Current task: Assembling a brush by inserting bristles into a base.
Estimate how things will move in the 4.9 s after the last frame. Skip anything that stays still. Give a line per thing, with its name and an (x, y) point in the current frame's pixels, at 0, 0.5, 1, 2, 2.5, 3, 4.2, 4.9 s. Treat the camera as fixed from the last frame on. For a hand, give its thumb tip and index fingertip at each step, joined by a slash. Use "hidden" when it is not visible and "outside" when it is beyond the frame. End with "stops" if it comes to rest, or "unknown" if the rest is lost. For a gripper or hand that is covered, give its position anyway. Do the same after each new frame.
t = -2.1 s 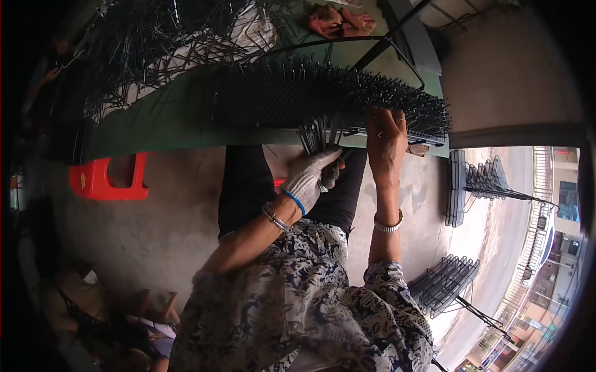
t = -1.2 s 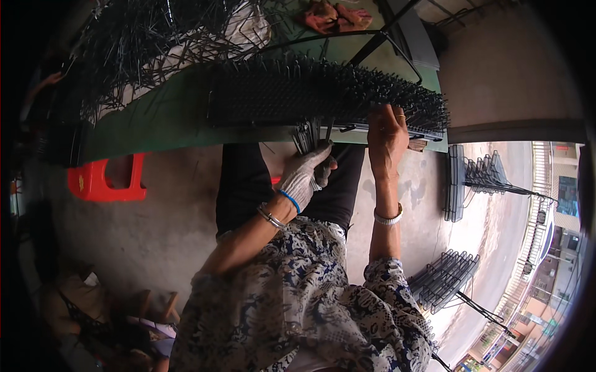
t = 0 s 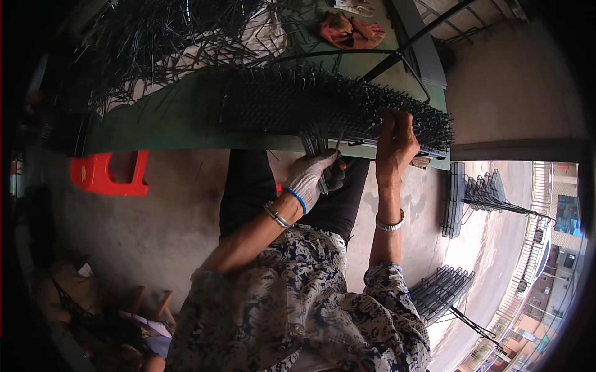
left hand: (333, 151)/(339, 156) (334, 155)/(339, 159) (339, 156)/(344, 160) (333, 151)/(339, 157) (335, 152)/(335, 161) (331, 158)/(334, 166) (332, 165)/(335, 170) (337, 166)/(338, 173)
right hand: (391, 116)/(387, 113) (376, 114)/(376, 111) (353, 140)/(351, 140) (393, 117)/(391, 116) (393, 114)/(389, 112) (390, 107)/(387, 107) (377, 109)/(377, 107) (374, 126)/(378, 124)

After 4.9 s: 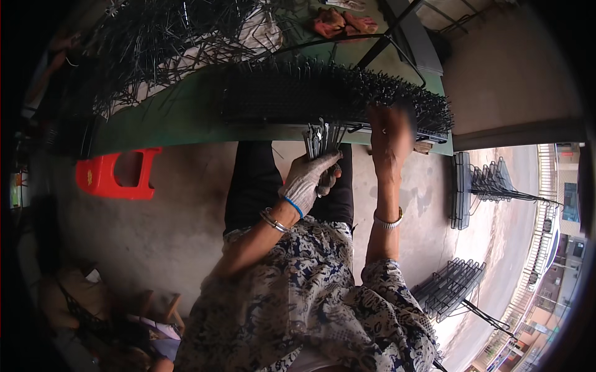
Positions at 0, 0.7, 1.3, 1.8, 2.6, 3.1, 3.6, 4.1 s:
bundle of thin dark bristles: (323, 144) (310, 135) (320, 137) (318, 142) (297, 128) (299, 130) (296, 125) (304, 126)
left hand: (337, 153)/(339, 160) (322, 138)/(326, 144) (332, 144)/(337, 150) (334, 148)/(338, 156) (317, 131)/(321, 136) (310, 130)/(315, 134) (306, 121)/(313, 127) (318, 129)/(324, 135)
right hand: (371, 112)/(376, 110) (394, 114)/(391, 113) (378, 109)/(378, 108) (343, 127)/(344, 130) (341, 113)/(339, 110) (343, 70)/(343, 68) (320, 73)/(320, 68) (330, 106)/(328, 110)

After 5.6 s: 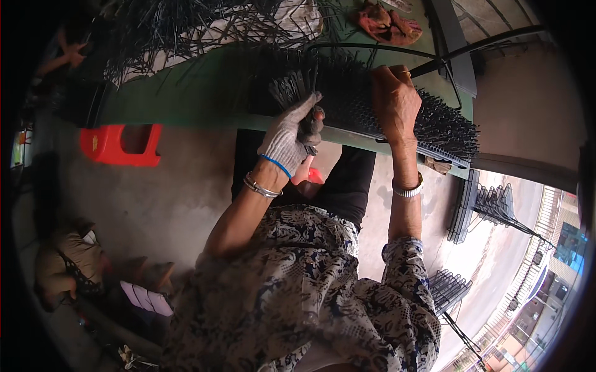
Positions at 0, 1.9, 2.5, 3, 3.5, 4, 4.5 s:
bundle of thin dark bristles: (296, 98) (342, 129) stops
left hand: (313, 95)/(318, 101) (357, 135)/(357, 143) (355, 133)/(359, 138) (355, 135)/(357, 140) (358, 137)/(361, 142) (362, 139)/(364, 142) (360, 133)/(364, 138)
right hand: (375, 78)/(377, 77) (383, 102)/(381, 99) (411, 97)/(410, 95) (402, 93)/(400, 89) (383, 104)/(383, 100) (378, 118)/(374, 121) (375, 119)/(374, 122)

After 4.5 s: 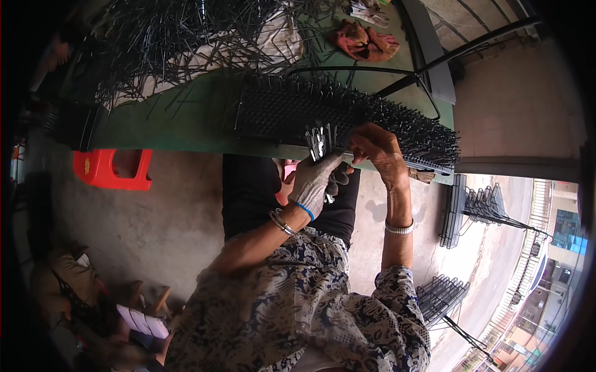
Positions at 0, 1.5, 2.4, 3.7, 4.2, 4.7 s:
right hand: (354, 137)/(354, 140) (370, 126)/(368, 125) (383, 103)/(382, 104) (357, 144)/(352, 141) (391, 131)/(390, 128) (387, 120)/(387, 118)

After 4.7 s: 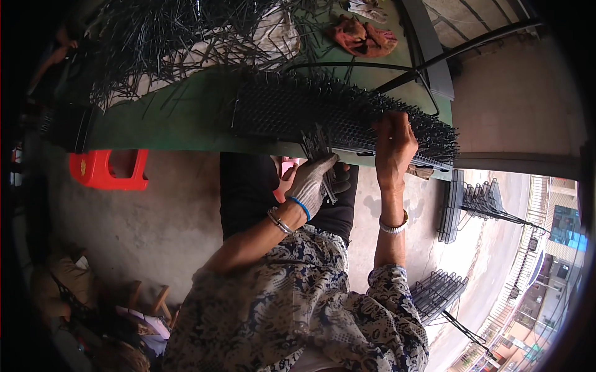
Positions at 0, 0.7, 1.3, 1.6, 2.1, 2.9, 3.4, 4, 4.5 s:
bundle of thin dark bristles: (319, 149) (322, 151) (323, 151) (323, 151) (328, 155) (321, 146) (320, 148) (319, 150) (205, 129)
left hand: (335, 155)/(340, 157) (336, 161)/(334, 170) (337, 163)/(336, 172) (337, 162)/(338, 172) (344, 165)/(347, 169) (337, 154)/(341, 158) (337, 156)/(341, 164) (337, 160)/(339, 167) (224, 124)/(227, 132)
right hand: (388, 117)/(388, 115) (379, 110)/(380, 109) (373, 112)/(373, 104) (375, 115)/(377, 104) (358, 147)/(353, 144) (397, 127)/(395, 125) (394, 123)/(391, 123) (379, 123)/(379, 113) (347, 147)/(325, 151)

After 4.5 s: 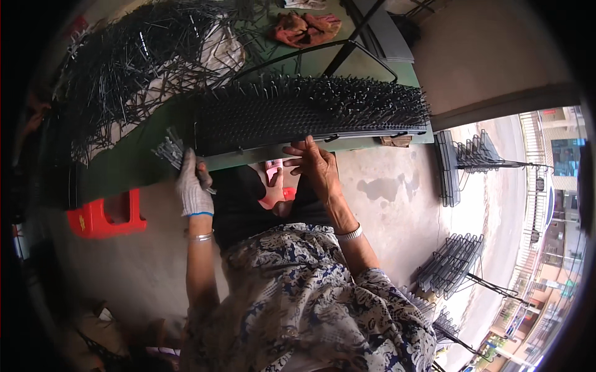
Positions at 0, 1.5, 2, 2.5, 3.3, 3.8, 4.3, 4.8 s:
bundle of thin dark bristles: (177, 156) (163, 131) (160, 133) (202, 154) (204, 136) (238, 134) (289, 158) (301, 160)
left hand: (192, 147)/(197, 154) (169, 123)/(175, 122) (164, 122)/(172, 122) (204, 144)/(213, 145) (207, 123)/(218, 124) (247, 133)/(259, 137) (300, 164)/(304, 172) (318, 168)/(318, 174)
right hand: (311, 137)/(294, 147) (288, 150)/(283, 160) (241, 151)/(241, 146) (240, 151)/(243, 145) (238, 170)/(245, 167) (290, 150)/(290, 157) (319, 153)/(320, 157) (323, 154)/(322, 157)

